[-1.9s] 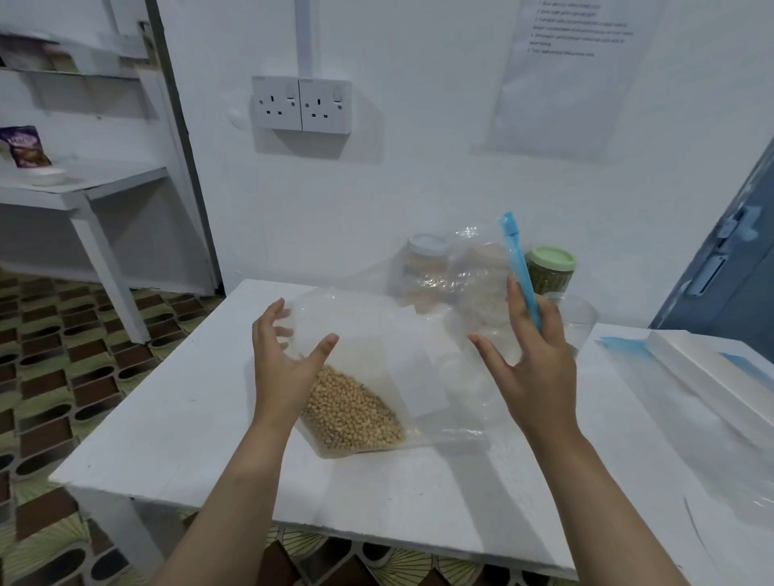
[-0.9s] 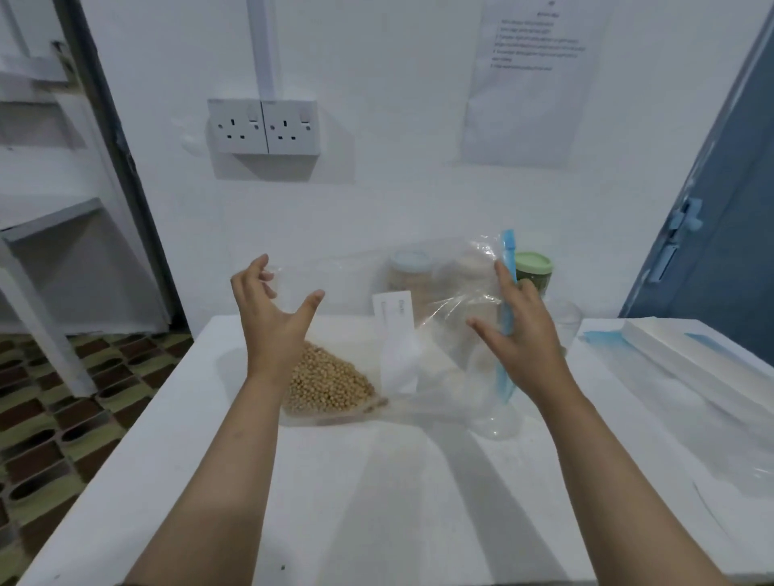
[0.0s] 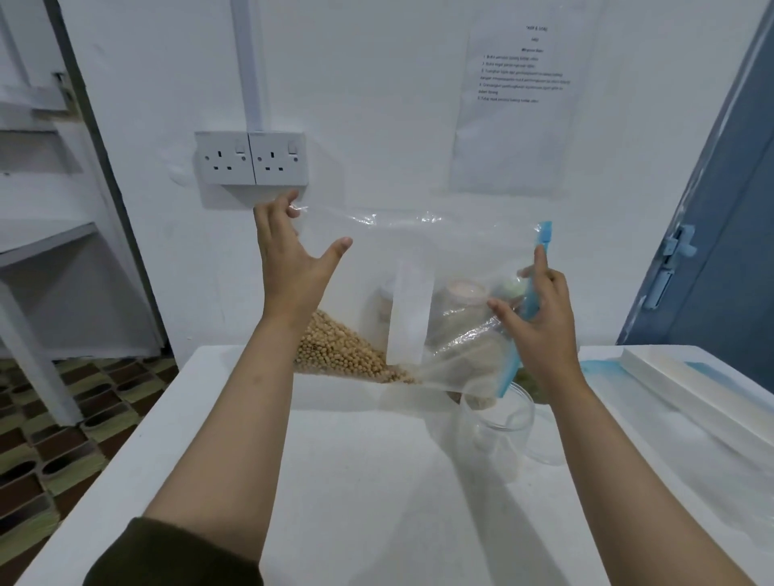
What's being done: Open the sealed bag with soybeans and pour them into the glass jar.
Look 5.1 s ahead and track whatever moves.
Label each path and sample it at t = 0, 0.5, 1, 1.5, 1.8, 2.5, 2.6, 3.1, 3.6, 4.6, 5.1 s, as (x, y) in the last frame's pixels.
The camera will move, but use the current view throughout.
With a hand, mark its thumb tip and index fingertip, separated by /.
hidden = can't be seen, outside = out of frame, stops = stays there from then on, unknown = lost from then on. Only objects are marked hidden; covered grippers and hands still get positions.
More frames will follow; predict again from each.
clear zip bag with blue seal: (414, 302) (427, 293) (432, 293) (437, 293) (440, 296) (439, 297) (439, 297) (440, 299) (443, 297) (446, 299) (450, 298)
left hand: (349, 239)/(299, 196) (364, 219)/(314, 169) (378, 209)/(329, 155) (389, 206)/(341, 146) (397, 201)/(351, 141) (396, 202)/(352, 143) (394, 203)/(350, 144) (398, 204)/(356, 143) (405, 201)/(363, 140) (408, 200)/(370, 142) (414, 197)/(378, 139)
right hand: (492, 299)/(538, 243) (504, 298)/(551, 245) (509, 306)/(561, 256) (514, 310)/(570, 259) (512, 313)/(566, 260) (511, 313)/(565, 261) (511, 312)/(563, 260) (511, 315)/(564, 263) (514, 315)/(572, 265) (516, 321)/(574, 272) (520, 321)/(577, 272)

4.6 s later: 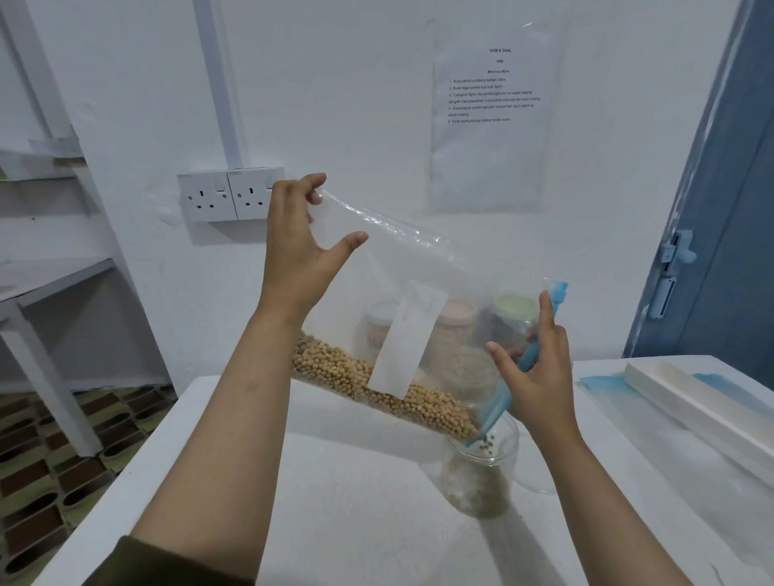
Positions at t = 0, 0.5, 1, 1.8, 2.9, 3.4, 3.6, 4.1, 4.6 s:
left hand: (364, 231)/(322, 179) (369, 229)/(329, 176) (372, 227)/(335, 174) (375, 229)/(338, 175) (381, 226)/(346, 175) stops

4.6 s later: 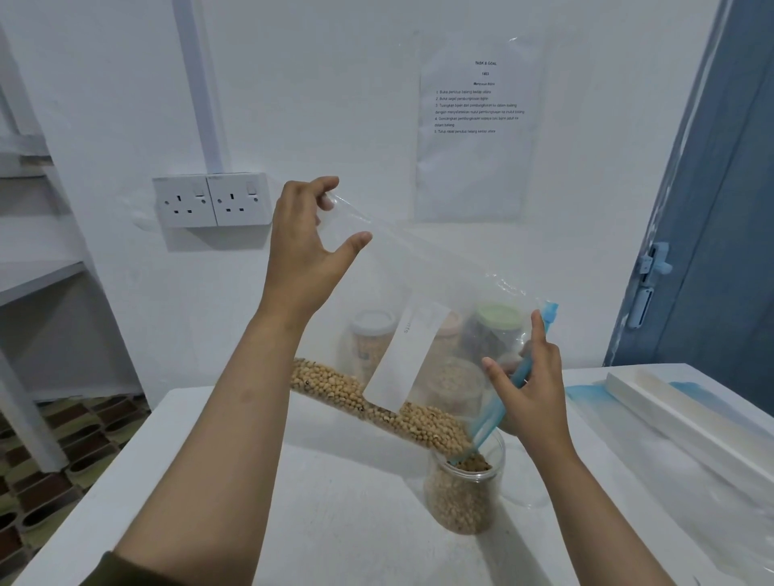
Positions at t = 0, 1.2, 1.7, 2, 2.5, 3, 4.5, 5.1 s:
left hand: (367, 232)/(334, 181) (376, 228)/(348, 178) (384, 236)/(357, 187) (388, 233)/(361, 183) (386, 236)/(360, 186) (390, 237)/(366, 182) (366, 349)/(275, 285) (380, 331)/(291, 258)
right hand: (487, 358)/(537, 309) (492, 364)/(544, 316) (493, 367)/(542, 323) (496, 366)/(544, 323) (451, 348)/(462, 312) (419, 290)/(421, 234) (421, 284)/(425, 230) (436, 277)/(448, 220)

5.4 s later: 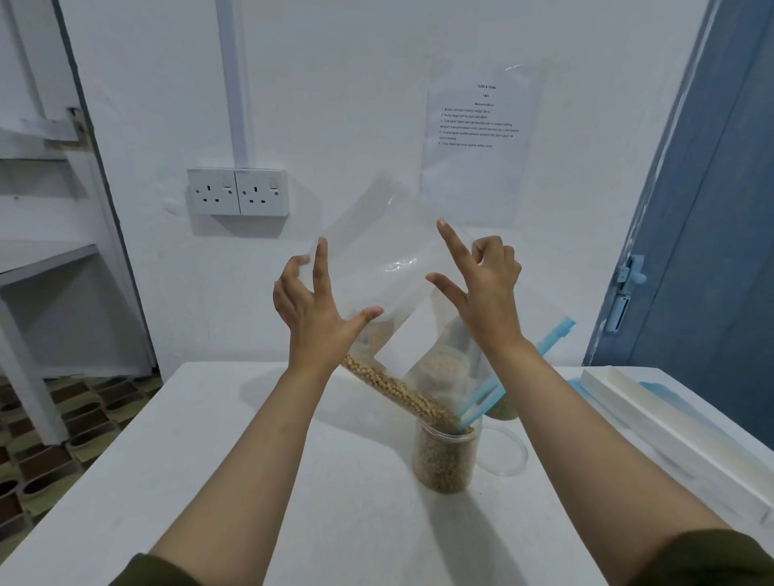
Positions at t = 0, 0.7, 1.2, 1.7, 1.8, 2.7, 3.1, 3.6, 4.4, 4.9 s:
clear zip bag with blue seal: (418, 312) (414, 314) (415, 312) (423, 311) (425, 311) (429, 307) (434, 304) (440, 305) (456, 304) (468, 307)
left hand: (384, 303)/(318, 238) (367, 329)/(280, 294) (358, 327)/(289, 292) (361, 325)/(297, 283) (362, 323)/(298, 281) (360, 311)/(302, 269) (369, 303)/(312, 259) (380, 290)/(328, 240) (398, 273)/(356, 223) (409, 266)/(373, 214)
right hand: (434, 262)/(448, 217) (439, 270)/(455, 227) (441, 270)/(459, 225) (451, 271)/(476, 225) (454, 271)/(479, 225) (461, 269)/(496, 218) (478, 267)/(517, 220) (495, 273)/(531, 228) (520, 279)/(555, 241) (525, 290)/(558, 252)

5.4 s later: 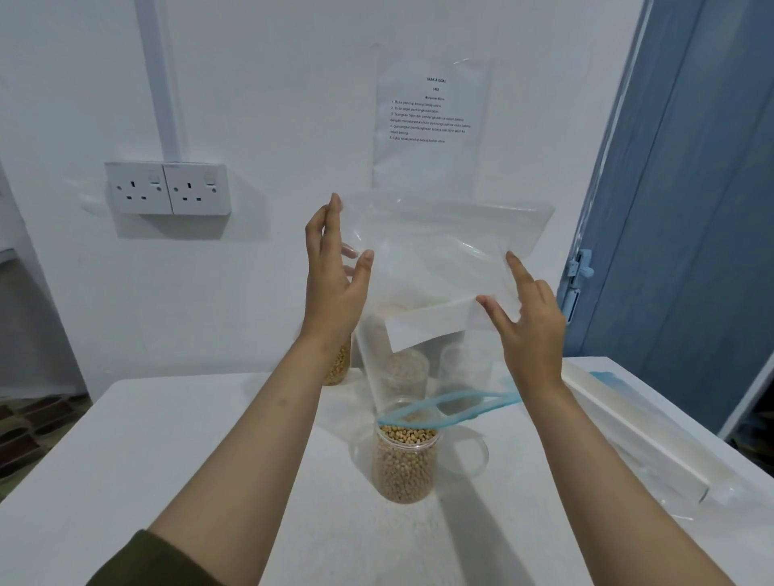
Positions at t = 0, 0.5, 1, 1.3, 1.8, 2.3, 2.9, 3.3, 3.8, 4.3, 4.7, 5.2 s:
clear zip bag with blue seal: (433, 306) (445, 310) (466, 307) (465, 307) (476, 331) (601, 397) (625, 420) (599, 474) (641, 474) (618, 455) (606, 476) (605, 483)
long white cardboard box: (631, 425) (631, 425) (631, 425) (631, 425) (631, 425) (631, 425) (631, 425) (611, 405) (653, 401) (659, 408) (646, 429) (643, 427)
left hand: (368, 252)/(333, 198) (384, 267)/(324, 210) (390, 396)/(379, 355) (393, 396)/(394, 400) (393, 378)/(403, 372) (487, 337)/(484, 328) (550, 351)/(507, 323) (529, 417)/(498, 371) (577, 411)/(545, 362) (575, 418)/(516, 389) (560, 438)/(519, 401) (549, 441)/(516, 400)
right hand: (487, 294)/(518, 253) (495, 297)/(525, 260) (514, 295)/(547, 263) (512, 297)/(544, 265) (521, 315)/(545, 273) (592, 385)/(590, 363) (654, 353)/(659, 328) (626, 434)/(635, 386) (667, 408)/(683, 359) (673, 411)/(682, 368) (659, 435)/(658, 393) (657, 435)/(656, 388)

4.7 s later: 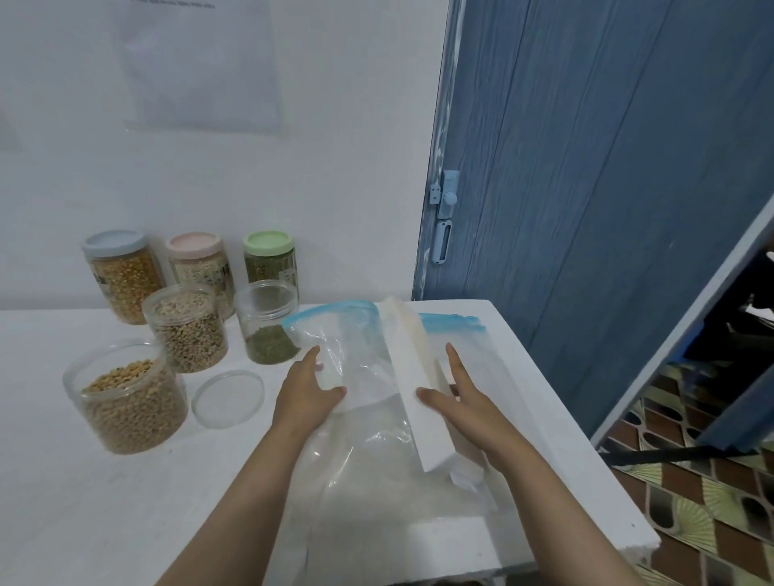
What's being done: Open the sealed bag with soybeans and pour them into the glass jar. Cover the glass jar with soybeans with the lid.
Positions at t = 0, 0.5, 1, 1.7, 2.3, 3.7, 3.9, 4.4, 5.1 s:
clear zip bag with blue seal: (375, 429) (357, 438) (398, 374) (410, 406) (403, 401) stops
long white cardboard box: (418, 381) (398, 379) (457, 312) (427, 373) (415, 379) (336, 383) stops
clear round jar lid: (227, 399) (227, 399) (227, 399) (227, 399) (227, 399) (107, 355) (103, 362) (122, 365) (121, 368)
left hand: (343, 387)/(315, 345) (318, 390)/(294, 344) (364, 316)/(330, 273) (395, 390)/(372, 364) (380, 391)/(365, 366) (15, 351)/(66, 332) (61, 354)/(85, 337) (82, 362)/(94, 354) (77, 370)/(76, 350)
right hand: (417, 388)/(451, 340) (403, 389)/(437, 334) (454, 332)/(494, 272) (427, 391)/(454, 332) (412, 396)/(439, 347) (70, 385)/(129, 316) (63, 387)/(142, 312) (113, 372)/(150, 335) (144, 348)/(162, 346)

